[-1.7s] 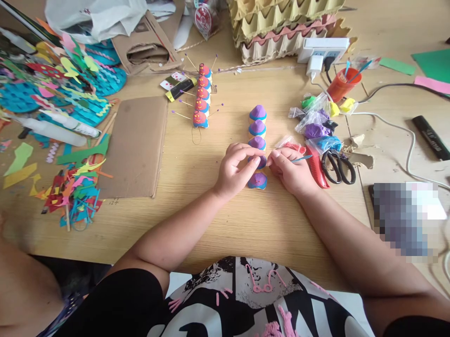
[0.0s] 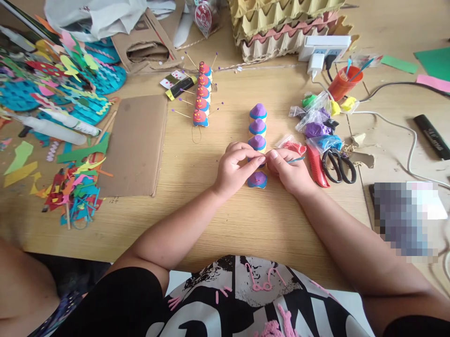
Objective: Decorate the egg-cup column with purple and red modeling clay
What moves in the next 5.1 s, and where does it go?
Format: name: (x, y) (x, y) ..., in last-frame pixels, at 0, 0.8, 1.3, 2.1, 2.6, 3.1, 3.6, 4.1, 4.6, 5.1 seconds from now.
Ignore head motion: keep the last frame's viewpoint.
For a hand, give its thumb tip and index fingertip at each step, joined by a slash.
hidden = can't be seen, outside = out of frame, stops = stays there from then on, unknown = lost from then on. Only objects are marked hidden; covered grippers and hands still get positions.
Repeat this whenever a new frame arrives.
right hand: (270, 150)/(273, 171) (266, 154)/(267, 159) (264, 155)/(266, 161) (265, 155)/(264, 163) (267, 154)/(266, 160) (264, 156)/(267, 161) (273, 149)/(266, 161) (265, 155)/(266, 161) (263, 156)/(265, 160) (269, 152)/(264, 161)

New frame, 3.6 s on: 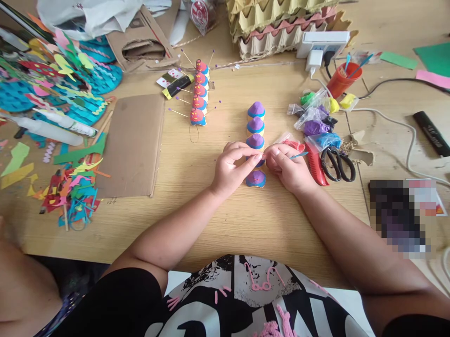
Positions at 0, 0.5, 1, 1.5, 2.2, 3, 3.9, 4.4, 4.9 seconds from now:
thin blue sculpting tool: (297, 155) (295, 156) (295, 156) (296, 157) (296, 156) (296, 155) (295, 156) (295, 156) (305, 150)
left hand: (262, 155)/(262, 156) (260, 153)/(262, 154) (261, 155)/(261, 154) (261, 155)/(261, 155) (263, 156)/(262, 155) (259, 153)/(262, 153) (262, 155)/(258, 158) (260, 153)/(258, 156) (262, 184)/(270, 149)
right hand: (271, 148)/(264, 160) (263, 154)/(264, 160) (261, 155)/(263, 159) (267, 151)/(262, 160) (263, 154)/(264, 160) (263, 154)/(265, 160) (263, 155)/(265, 160) (262, 156)/(265, 161) (278, 142)/(279, 151)

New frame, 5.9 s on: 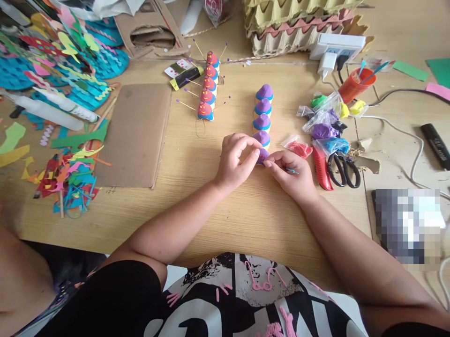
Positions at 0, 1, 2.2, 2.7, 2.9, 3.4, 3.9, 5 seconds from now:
thin blue sculpting tool: (291, 170) (299, 167) (301, 164) (287, 170) (286, 169) (283, 171) stops
left hand: (257, 149)/(259, 148) (264, 151)/(263, 154) (268, 155)/(266, 157) (252, 149)/(256, 146) (253, 158)/(255, 145) (259, 158)/(254, 142) (255, 158)/(253, 141) (253, 160)/(256, 145)
right hand: (264, 161)/(266, 165) (268, 156)/(271, 160) (270, 155)/(272, 158) (260, 160)/(266, 166) (261, 158)/(267, 165) (260, 161)/(264, 166) stops

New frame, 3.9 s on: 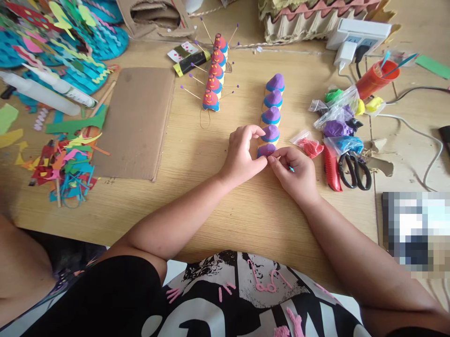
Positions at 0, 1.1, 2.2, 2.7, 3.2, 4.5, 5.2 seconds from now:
thin blue sculpting tool: (291, 168) (289, 168) (291, 166) (303, 161) (323, 151) hidden (309, 156)
right hand: (269, 158)/(271, 161) (269, 159)/(273, 164) (269, 157)/(273, 160) (274, 148)/(282, 153) (300, 134)/(294, 146) unknown

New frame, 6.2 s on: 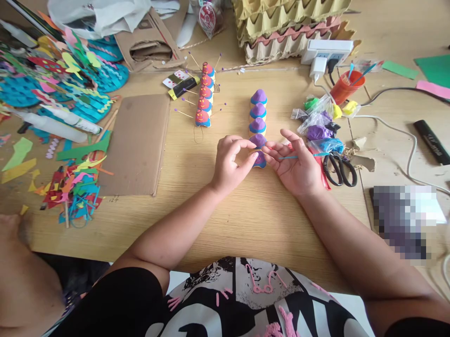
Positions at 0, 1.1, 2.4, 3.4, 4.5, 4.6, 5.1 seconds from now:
left hand: (256, 152)/(254, 148) (266, 164)/(261, 158) (262, 160)/(262, 153) (259, 156)/(260, 153) stops
right hand: (300, 133)/(277, 132) (296, 141)/(274, 132) (279, 149)/(279, 166) (281, 146)/(281, 159) (283, 149)/(290, 163) (283, 149)/(291, 162) (282, 149)/(283, 160)

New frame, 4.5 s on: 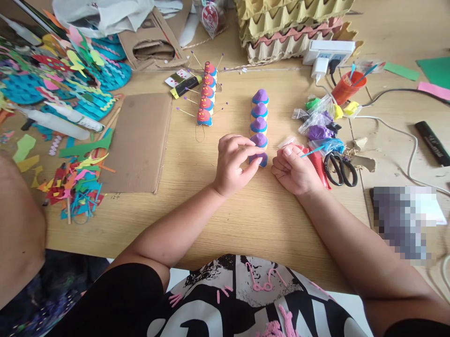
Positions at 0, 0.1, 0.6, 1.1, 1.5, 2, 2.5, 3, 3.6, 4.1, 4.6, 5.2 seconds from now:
thin blue sculpting tool: (311, 153) (311, 153) (310, 153) (311, 153) (313, 152) (310, 153) (303, 160) (308, 159) (304, 159) (293, 167) (300, 164) (302, 159)
left hand: (259, 155)/(261, 152) (259, 155)/(261, 152) (259, 155)/(261, 151) (259, 155)/(261, 151) (259, 155)/(262, 151) (253, 149)/(255, 144) (259, 154)/(261, 151) (255, 151)/(258, 147) (263, 160)/(265, 156) (269, 163)/(266, 163) (265, 158)/(265, 156) (257, 153)/(262, 149)
right hand: (284, 148)/(291, 162) (284, 148)/(292, 162) (283, 148)/(283, 159) (287, 144)/(281, 158) (289, 140)/(286, 164) (281, 149)/(283, 158) (278, 150)/(276, 166) (280, 146)/(281, 168) (278, 148)/(275, 168) (272, 155)/(267, 173) (267, 159)/(267, 160) (276, 150)/(273, 161)

